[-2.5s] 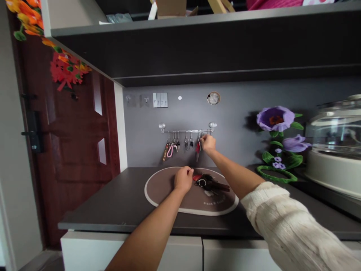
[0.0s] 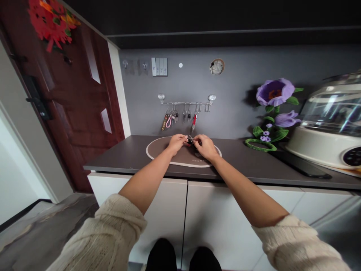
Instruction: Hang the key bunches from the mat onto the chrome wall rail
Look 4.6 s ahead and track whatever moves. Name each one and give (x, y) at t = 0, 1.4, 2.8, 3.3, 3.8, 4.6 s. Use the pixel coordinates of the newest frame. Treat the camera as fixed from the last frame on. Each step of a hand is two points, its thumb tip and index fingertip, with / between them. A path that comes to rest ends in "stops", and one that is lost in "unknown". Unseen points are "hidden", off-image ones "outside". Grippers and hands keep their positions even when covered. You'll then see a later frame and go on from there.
black car key bunch with dark strap: (191, 141) (193, 144) (204, 120) (201, 119) (201, 119) (199, 123)
right hand: (195, 142)/(194, 141) (195, 136)/(194, 138) (208, 107)/(206, 110) (205, 107)/(203, 111) (204, 111)/(203, 112) (203, 130)/(201, 131)

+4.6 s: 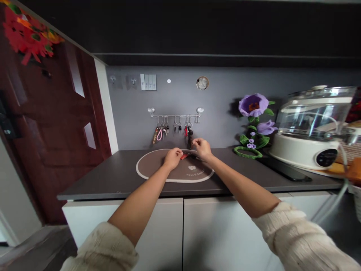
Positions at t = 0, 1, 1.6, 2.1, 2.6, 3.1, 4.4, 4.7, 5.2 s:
key ring with dark keys: (192, 155) (189, 156) (189, 156) (189, 154) (192, 151) (196, 144) (196, 130) stops
right hand: (194, 142)/(192, 143) (192, 154)/(191, 154) (190, 153)/(189, 155) (190, 149)/(190, 152) (193, 144)/(193, 147) (198, 138)/(198, 141) (199, 122)/(198, 122) (199, 123)/(197, 124) (199, 125)/(197, 125)

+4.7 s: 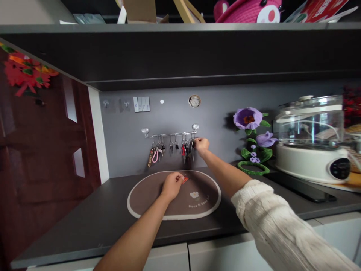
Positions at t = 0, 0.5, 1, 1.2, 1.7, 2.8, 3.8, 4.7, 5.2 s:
key with small red tag: (185, 179) (185, 179) (185, 179) (185, 179) (185, 179) (180, 178) (187, 173) (198, 147) (197, 146)
right hand: (195, 140)/(193, 140) (196, 142)/(194, 142) (197, 146)/(196, 146) (194, 154)/(192, 154) (189, 173)/(187, 172) (184, 172)/(185, 174) (189, 163)/(189, 166) (198, 139)/(199, 142) unknown

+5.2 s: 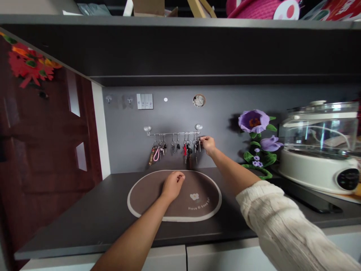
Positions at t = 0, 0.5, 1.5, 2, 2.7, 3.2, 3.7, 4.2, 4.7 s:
key bunch with tan strap: (152, 155) (152, 155) (152, 155) (152, 155) (157, 148) (157, 146) (157, 142) (159, 150) hidden
key bunch with pink loop: (157, 154) (157, 154) (157, 154) (157, 154) (161, 147) (161, 148) (163, 146) (159, 164) (160, 185)
small bunch of black and silver keys: (164, 148) (164, 148) (164, 148) (164, 148) (165, 147) (165, 150) (166, 148) (165, 152) (168, 190)
key bunch with long red fob: (185, 151) (185, 151) (185, 151) (185, 151) (184, 146) (186, 145) (188, 135) (187, 150) hidden
black car key bunch with dark strap: (189, 154) (189, 154) (189, 154) (189, 154) (189, 147) (190, 145) (193, 133) (191, 157) (194, 190)
key ring with dark keys: (195, 148) (195, 148) (195, 148) (195, 148) (193, 144) (193, 144) (196, 131) (191, 147) hidden
key with small red tag: (199, 148) (198, 147) (198, 147) (198, 147) (196, 144) (198, 142) (200, 129) (193, 140) hidden
left hand: (183, 176)/(185, 178) (181, 174)/(182, 175) (169, 197)/(155, 166) (161, 171)/(148, 157) (172, 146)/(159, 144) (167, 144)/(156, 143) (163, 135)/(157, 136) (169, 154)/(161, 146) (165, 171)/(164, 173)

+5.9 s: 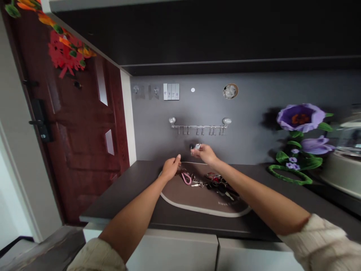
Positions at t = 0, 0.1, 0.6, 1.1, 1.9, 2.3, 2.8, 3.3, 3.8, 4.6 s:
small silver keys: (197, 148) (198, 157) hidden hidden hidden hidden hidden hidden hidden hidden
black-headed key: (192, 148) (192, 158) hidden hidden hidden hidden hidden hidden hidden hidden
left hand: (180, 155)/(181, 164) (179, 156)/(181, 165) (196, 165)/(192, 158) (183, 149)/(183, 170) (184, 153)/(179, 165) (187, 163)/(188, 163) (188, 172)/(191, 172) (187, 164)/(187, 167) (183, 159)/(184, 161) (183, 158)/(185, 160)
right hand: (191, 149)/(194, 149) (194, 162)/(196, 160) (212, 164)/(209, 160) (229, 149)/(232, 171) (216, 150)/(211, 165) (200, 160)/(199, 156) (200, 166)/(196, 163) (198, 165)/(194, 163) (190, 167)/(190, 167) (195, 162)/(193, 164)

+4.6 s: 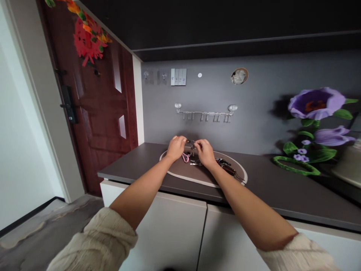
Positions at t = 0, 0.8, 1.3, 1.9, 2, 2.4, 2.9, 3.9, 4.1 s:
key bunch with tan strap: (191, 146) (192, 148) (187, 132) (182, 127) (182, 128) stops
left hand: (185, 139)/(187, 142) (185, 141)/(186, 144) (174, 137)/(176, 142) (173, 137)/(175, 141) (173, 137)/(175, 141) (172, 137)/(174, 141) (174, 141)/(176, 143) (184, 150)/(185, 152) (184, 150)/(184, 152)
right hand: (196, 143)/(194, 146) (200, 140)/(198, 142) (194, 121)/(193, 122) (188, 119)/(185, 120) (187, 119)/(185, 120) (187, 121)/(185, 122) (188, 122)/(187, 123) (195, 152)/(191, 151) (195, 152)/(191, 150)

